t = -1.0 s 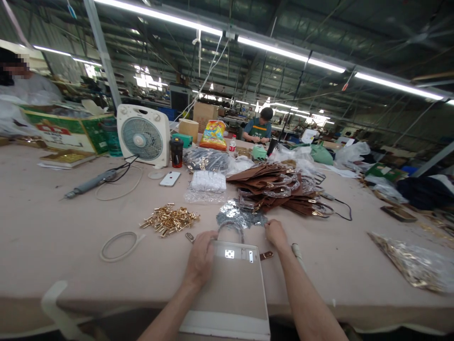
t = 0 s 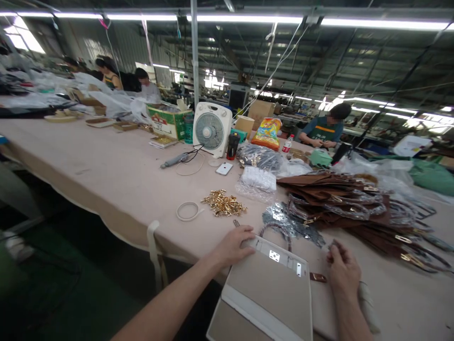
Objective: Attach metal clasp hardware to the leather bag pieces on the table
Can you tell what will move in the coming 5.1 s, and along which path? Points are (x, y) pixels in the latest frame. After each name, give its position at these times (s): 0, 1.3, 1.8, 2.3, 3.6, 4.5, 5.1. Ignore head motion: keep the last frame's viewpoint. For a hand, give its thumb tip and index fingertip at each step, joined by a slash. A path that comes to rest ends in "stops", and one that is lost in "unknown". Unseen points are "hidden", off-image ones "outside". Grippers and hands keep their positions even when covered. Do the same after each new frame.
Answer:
beige leather bag panel: (268, 296) (260, 293) (260, 292) (260, 294) (260, 293) (259, 294) (260, 290)
small silver backing plate: (331, 245) (270, 238) (266, 239) (262, 239) (259, 240) (250, 245) (253, 246)
left hand: (255, 253)/(258, 239) (256, 246)/(255, 230) (254, 246)/(256, 233) (254, 253)/(259, 243) (259, 258)/(259, 242) (258, 260)/(260, 240) (260, 263)/(260, 239)
right hand: (332, 246)/(335, 242) (273, 240)/(271, 234) (269, 241)/(264, 236) (268, 240)/(263, 236) (266, 239)/(263, 236) (255, 243)/(254, 242) (272, 244)/(271, 236)

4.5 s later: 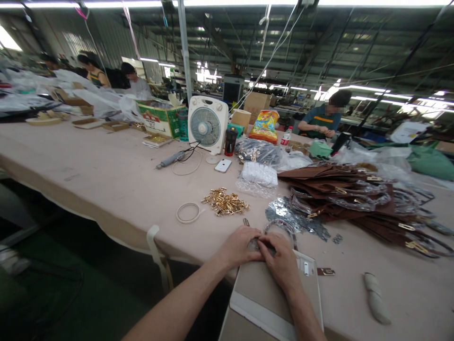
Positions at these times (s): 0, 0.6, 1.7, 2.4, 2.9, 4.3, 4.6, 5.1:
beige leather bag panel: (268, 296) (269, 291) (281, 309) (283, 302) (282, 296) (285, 304) stops
cloth-wrapped hand tool: (377, 297) (377, 297) (379, 288) (324, 256) (322, 255) (318, 253) (311, 247) (311, 250)
left hand: (265, 260)/(265, 239) (267, 263)/(265, 238) (311, 293)/(315, 272) (309, 285)/(308, 270) stops
right hand: (261, 242)/(259, 242) (280, 244)/(277, 235) (375, 284)/(384, 280) (346, 238)/(338, 238) (323, 238)/(324, 235) (326, 227)/(321, 234) (323, 223)/(317, 233) (318, 231)/(318, 245)

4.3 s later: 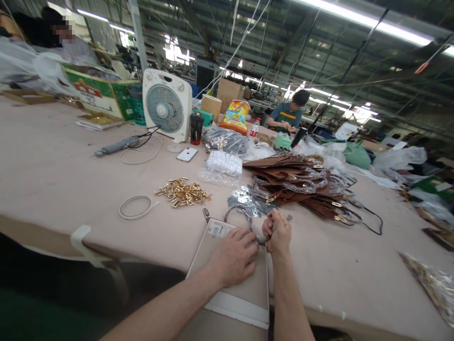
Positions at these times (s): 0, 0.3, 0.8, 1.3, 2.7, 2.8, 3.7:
cloth-wrapped hand tool: (265, 234) (260, 230) (259, 232) (262, 242) (261, 242) (266, 242) (267, 244)
left hand: (257, 264)/(259, 252) (257, 263)/(258, 252) (257, 263)/(257, 250) (265, 266)/(262, 240) (265, 265)/(258, 236) (265, 267)/(258, 235) (236, 247)/(239, 234)
right hand: (273, 210)/(270, 217) (271, 206)/(267, 216) (266, 214)/(266, 227) (278, 231)/(274, 243) (274, 221)/(271, 236) (281, 222)/(276, 236) (278, 228)/(273, 240)

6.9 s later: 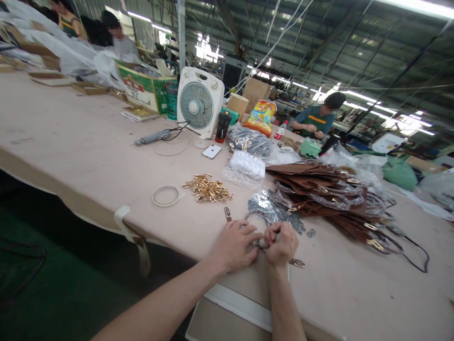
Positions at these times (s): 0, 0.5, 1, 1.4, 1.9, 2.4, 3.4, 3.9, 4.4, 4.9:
cloth-wrapped hand tool: (267, 242) (264, 244) (265, 242) (264, 239) (260, 233) (256, 240) (255, 238) (255, 239) (264, 242) (272, 252)
left hand: (259, 251)/(264, 240) (263, 259)/(264, 241) (265, 258)/(264, 239) (264, 257)/(263, 237) (262, 250)/(260, 239) (263, 257)/(259, 241) (262, 255)/(258, 238) (263, 255)/(258, 239) (264, 255)/(260, 236) (245, 250)/(249, 226)
right hand: (285, 225)/(276, 236) (279, 220)/(275, 237) (284, 223)/(280, 237) (282, 215)/(279, 228) (269, 208)/(267, 219) (262, 224)/(263, 238) (264, 215)/(262, 230) (266, 216)/(266, 233) (282, 222)/(279, 235) (293, 237)/(287, 245)

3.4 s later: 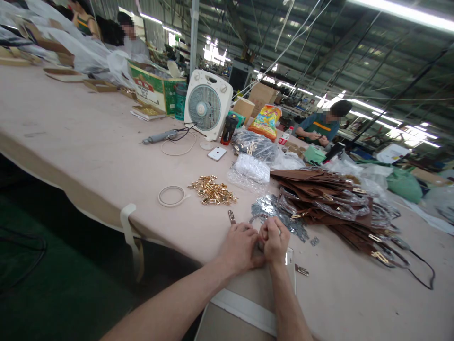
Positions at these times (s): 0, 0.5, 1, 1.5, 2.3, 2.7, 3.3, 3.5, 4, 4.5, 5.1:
beige leather bag panel: (248, 289) (245, 289) (255, 291) outside outside (217, 309) (218, 291) (213, 292) (204, 304) (209, 294) (212, 294)
cloth-wrapped hand tool: (261, 244) (262, 245) (270, 249) (278, 259) (266, 245) (247, 231) (240, 230) (241, 232) (248, 240) (243, 240) (242, 238)
left hand: (267, 261)/(263, 244) (268, 262)/(262, 245) (269, 262)/(265, 242) (250, 255)/(255, 231) (242, 252)/(241, 249) (240, 247)/(240, 248) (240, 247)/(238, 246) (240, 246)/(238, 236) (249, 256)/(242, 235) (240, 246)/(243, 236) (247, 254)/(242, 235)
right hand: (271, 221)/(268, 236) (273, 222)/(272, 239) (289, 229)/(285, 243) (300, 245)/(293, 253) (287, 220)/(279, 230) (259, 202)/(254, 211) (242, 208)/(244, 221) (240, 218)/(241, 229) (262, 222)/(258, 236) (239, 224)/(239, 239) (253, 211)/(252, 227)

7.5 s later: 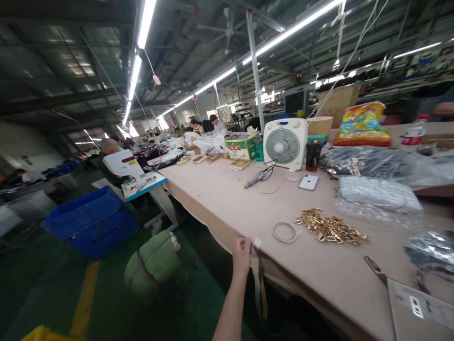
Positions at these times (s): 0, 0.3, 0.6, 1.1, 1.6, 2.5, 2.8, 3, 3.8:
strip of translucent tape: (255, 251) (256, 252) (281, 266) outside outside outside outside outside outside
left hand: (249, 234)/(249, 241) (259, 242)/(257, 251) (285, 260)/(282, 267) outside outside outside (418, 327)/outside (406, 316)/(399, 328) (413, 321)/(413, 333)

